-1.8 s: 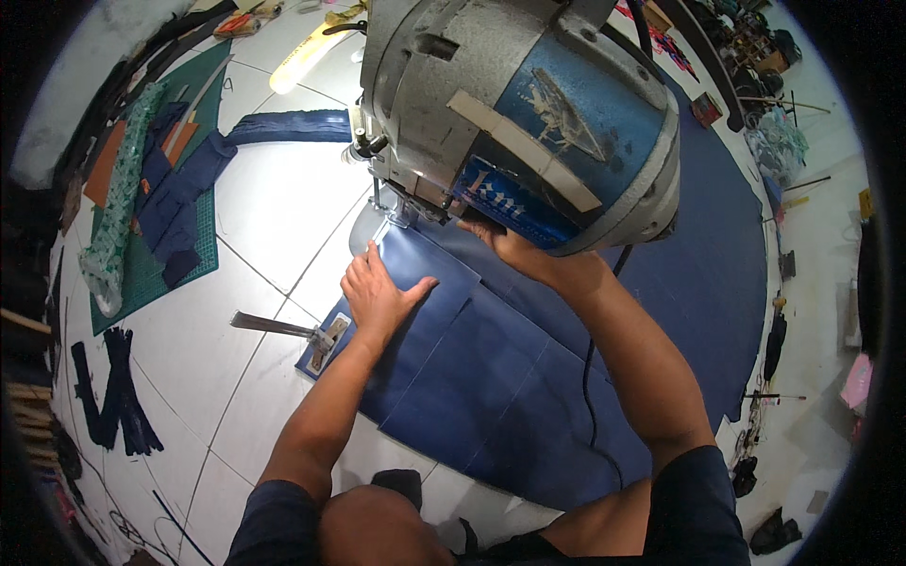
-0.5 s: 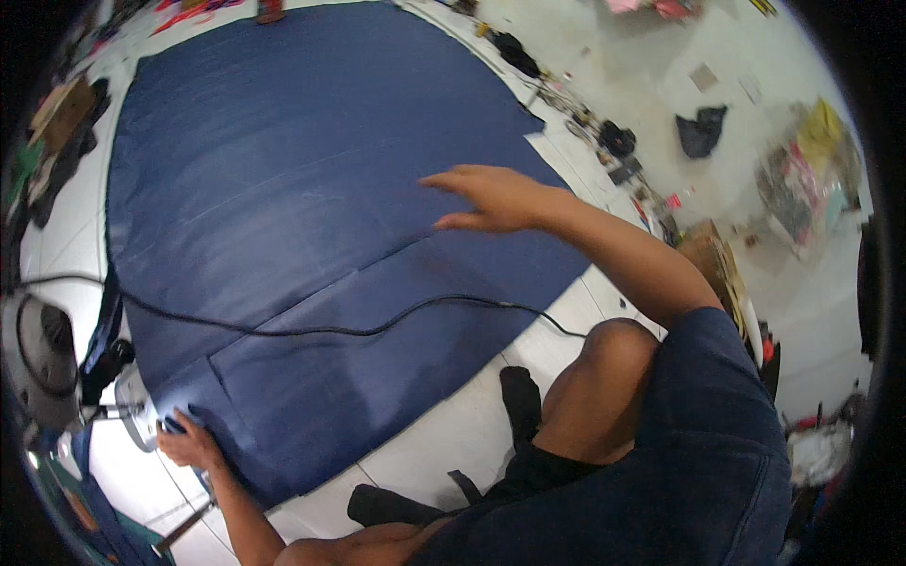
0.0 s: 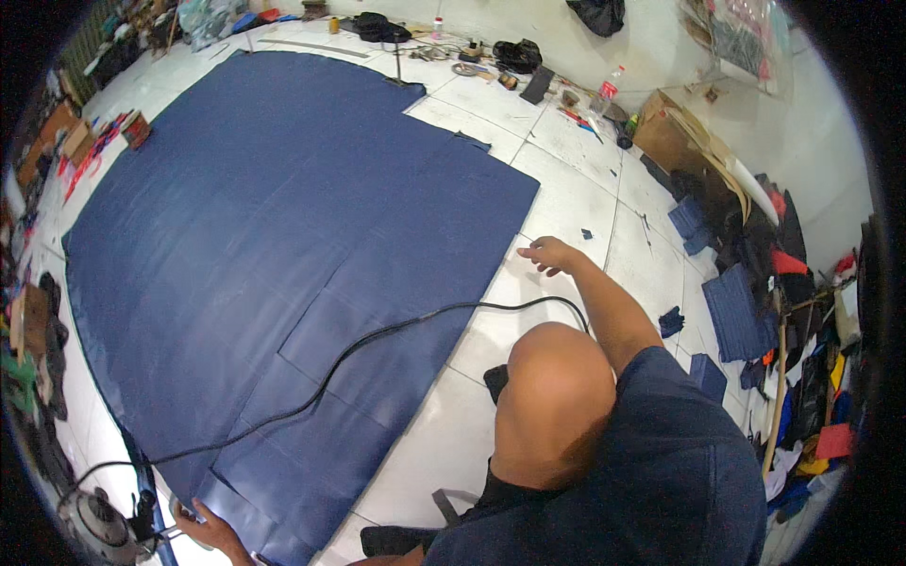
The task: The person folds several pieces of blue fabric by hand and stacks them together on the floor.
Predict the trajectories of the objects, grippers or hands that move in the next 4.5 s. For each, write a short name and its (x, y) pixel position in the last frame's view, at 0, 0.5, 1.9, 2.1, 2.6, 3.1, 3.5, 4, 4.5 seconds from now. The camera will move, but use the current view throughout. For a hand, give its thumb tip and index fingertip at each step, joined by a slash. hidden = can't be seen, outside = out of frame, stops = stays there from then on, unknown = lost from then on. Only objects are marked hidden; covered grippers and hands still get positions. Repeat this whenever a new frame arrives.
large blue fabric panel: (478, 184) (493, 186) (518, 195) stops
large blue fabric panel: (432, 248) (432, 248) (438, 250) (448, 253) (466, 256) (494, 257) (494, 295) (502, 275) (524, 196)
left hand: (193, 500)/(176, 502) (302, 411)/(289, 393) (437, 292)/(400, 261) (437, 292)/(395, 262) (433, 295)/(391, 263) (427, 295)/(393, 264) (418, 293)/(419, 292) (437, 278)/(427, 271) (461, 184)/(437, 180)
right hand: (517, 250)/(532, 250) (518, 208)/(523, 217) (495, 255)/(494, 260) (505, 262)/(506, 265) (516, 267)/(523, 257) (554, 261)/(546, 254) (556, 300)/(542, 304) (563, 276)/(553, 284) (569, 213)/(566, 211)

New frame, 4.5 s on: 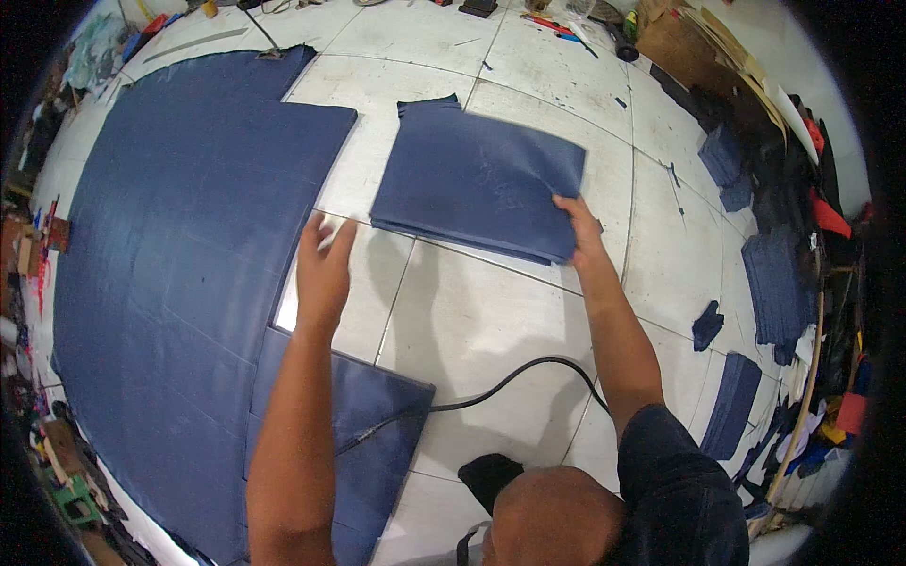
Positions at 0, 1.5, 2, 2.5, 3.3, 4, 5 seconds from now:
large blue fabric panel: (481, 181) (471, 193) (471, 193) (471, 193) (474, 191) (622, 331) (616, 547)
rectangular blue fabric piece: (357, 396) (347, 395) (371, 359) (375, 348) stops
small blue fabric scrap bundle: (428, 105) (428, 105) (428, 105) (428, 105) (428, 105) (428, 105) (505, 407)
left hand: (354, 227)/(325, 217) (359, 389)/(359, 363) (366, 337)/(350, 309) (309, 426)/(291, 414) (259, 408)/(253, 396) (346, 561)/(346, 544) (546, 477)/(568, 455)
right hand: (558, 198)/(554, 184) (432, 393)/(432, 354) (435, 366)/(434, 345) (501, 300)/(519, 287) (530, 171)/(517, 181) (671, 327)/(680, 288) (659, 538)/(663, 508)

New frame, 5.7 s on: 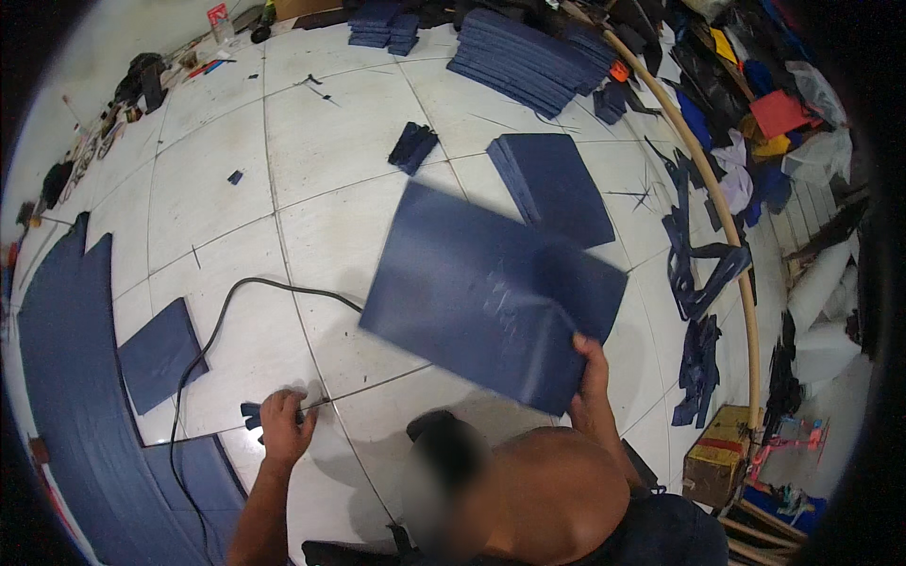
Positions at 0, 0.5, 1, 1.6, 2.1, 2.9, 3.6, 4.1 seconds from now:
large blue fabric panel: (491, 297) (637, 146) (581, 180) (588, 181) (583, 184) (114, 494) stops
small blue fabric scrap bundle: (258, 417) (261, 418) (258, 416) (277, 414) (276, 415) (307, 390) hidden hidden
black power cord: (226, 304) (226, 304) (226, 304) (226, 304) (226, 304) (226, 304) (179, 486) (204, 504)
left hand: (313, 412)/(302, 401) (322, 422)/(318, 408) (291, 419)/(289, 412) (277, 411)/(274, 405) (267, 413)/(266, 409) (284, 429)/(269, 399) (194, 499)/(179, 487) (216, 510)/(209, 501)
right hand: (579, 335)/(569, 315) (657, 209)/(644, 194) (598, 220)/(594, 216) (591, 216)/(586, 213) (594, 226)/(588, 230) (380, 378)/(367, 335) (479, 344)/(460, 329) (203, 373)/(189, 350)

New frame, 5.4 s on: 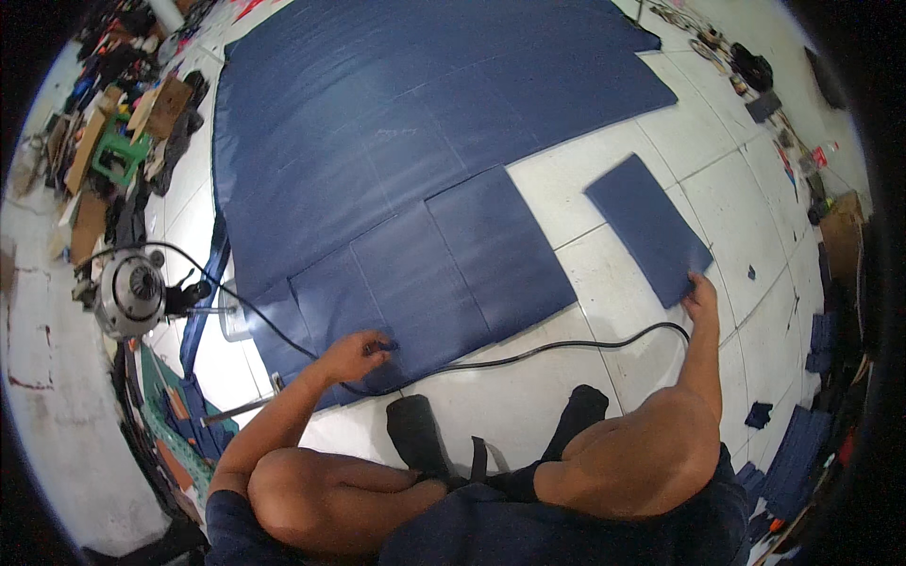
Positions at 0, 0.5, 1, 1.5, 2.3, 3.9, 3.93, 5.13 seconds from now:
rectangular blue fabric piece: (500, 250) (500, 250) (507, 247) (507, 246) (697, 229) (671, 236) stops
rectangular blue fabric piece: (418, 290) (418, 290) (418, 290) (418, 290) (418, 290) (426, 286) (425, 284) (509, 268)
rectangular blue fabric piece: (340, 311) (340, 311) (340, 311) (340, 311) (340, 311) (340, 311) (340, 311) (384, 318)
left hand: (394, 352)/(393, 337) (388, 341)/(381, 299) (415, 331)/(397, 281) (411, 334)/(395, 281) (403, 335)/(388, 282) (409, 324)/(394, 283) (408, 323)/(394, 283) (409, 289)/(404, 248)
right hand: (703, 272)/(699, 269) (592, 250)/(604, 237) (541, 250)/(555, 249) (537, 255)/(546, 237) (728, 242)/(720, 224) (457, 311)/(473, 305) (460, 309)/(475, 308) (566, 292)/(562, 270)

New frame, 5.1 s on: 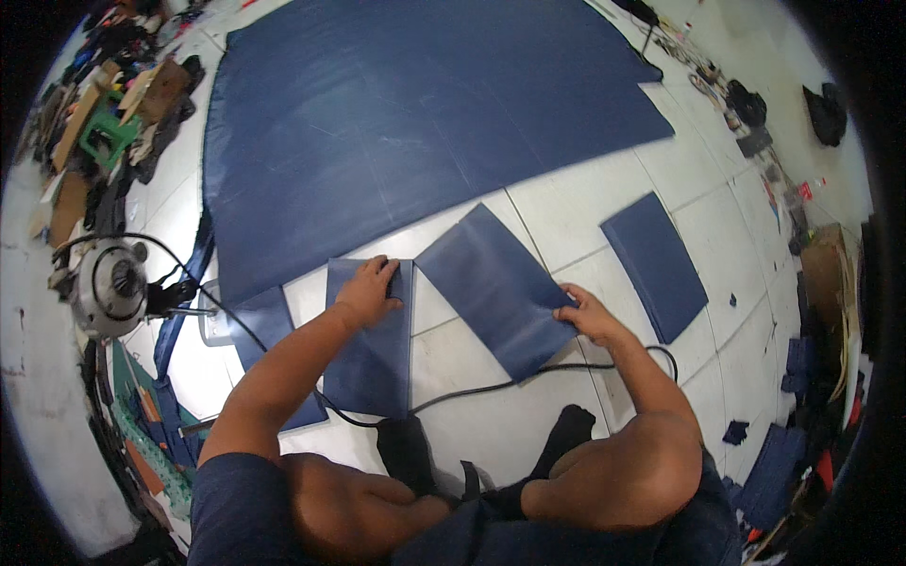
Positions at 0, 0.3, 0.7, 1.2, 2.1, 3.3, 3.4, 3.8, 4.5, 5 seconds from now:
rectangular blue fabric piece: (495, 290) (543, 310) (544, 324) (550, 343) (596, 371) (650, 259) stops
rectangular blue fabric piece: (368, 337) (387, 329) (382, 322) (377, 301) (380, 294) (354, 303) (354, 304) (368, 305) (449, 315) (676, 238)
left hand: (393, 308)/(390, 265) (425, 321)/(441, 278) (448, 316)/(455, 281) (447, 326)/(460, 300) (447, 311)/(456, 283) (335, 284)/(329, 265) (337, 284)/(328, 261) (346, 296)/(337, 266) (405, 307)/(404, 281) (281, 304)/(281, 288)
right hand: (551, 315)/(547, 294) (602, 331)/(594, 312) (582, 325)/(589, 329) (589, 351)/(601, 352) (628, 388)/(629, 373) (680, 270)/(679, 260) (678, 270)/(677, 262) (673, 262)/(687, 243) (499, 313)/(501, 290) (727, 294)/(725, 280)

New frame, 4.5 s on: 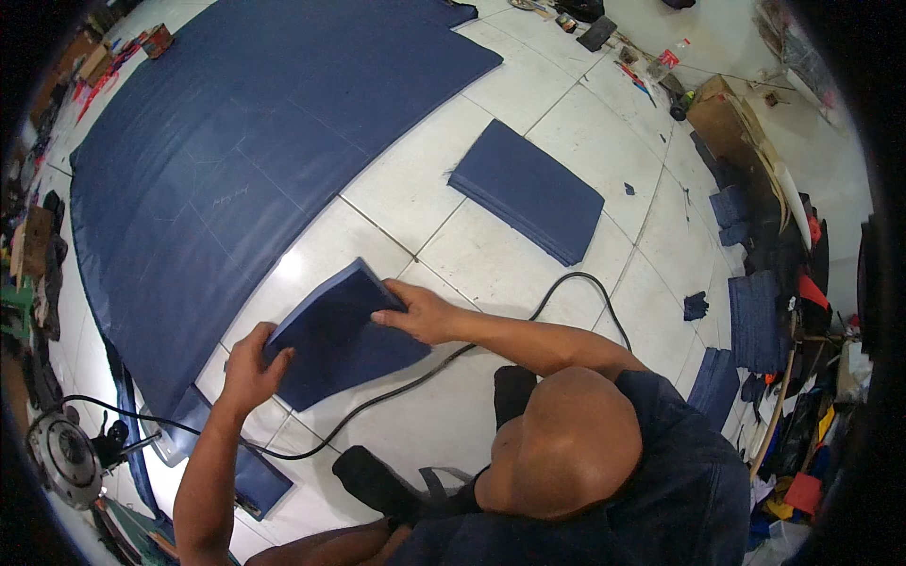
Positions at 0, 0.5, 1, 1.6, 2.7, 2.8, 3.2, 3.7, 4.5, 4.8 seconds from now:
rectangular blue fabric piece: (344, 337) (534, 160) (531, 184) stops
blue fabric end piece: (248, 474) (248, 474) (248, 474) (248, 474) (186, 480) (208, 465) (226, 462) (227, 496) (370, 325) (450, 338)
metal fabric clamp with long lever: hidden (233, 502) (233, 502) (233, 502) (185, 520) (205, 513) (226, 511) (255, 426) (351, 239) (430, 281)
left hand: (291, 354)/(279, 329) (193, 400)/(186, 385) (196, 460)/(190, 451) (288, 524)/(283, 520) outside/(392, 564) outside/(385, 548) (307, 519)/(296, 504) (226, 559)/(210, 550) (298, 306)/(296, 272) (398, 323)/(398, 300)
right hand: (377, 319)/(375, 293) (617, 191)/(610, 178) (586, 201)/(584, 195) (592, 204)/(588, 211) (602, 208)/(596, 211) (594, 210)/(592, 217) (594, 216)/(600, 219) (609, 200)/(619, 196) (387, 302)/(373, 205) (413, 291)/(413, 284)

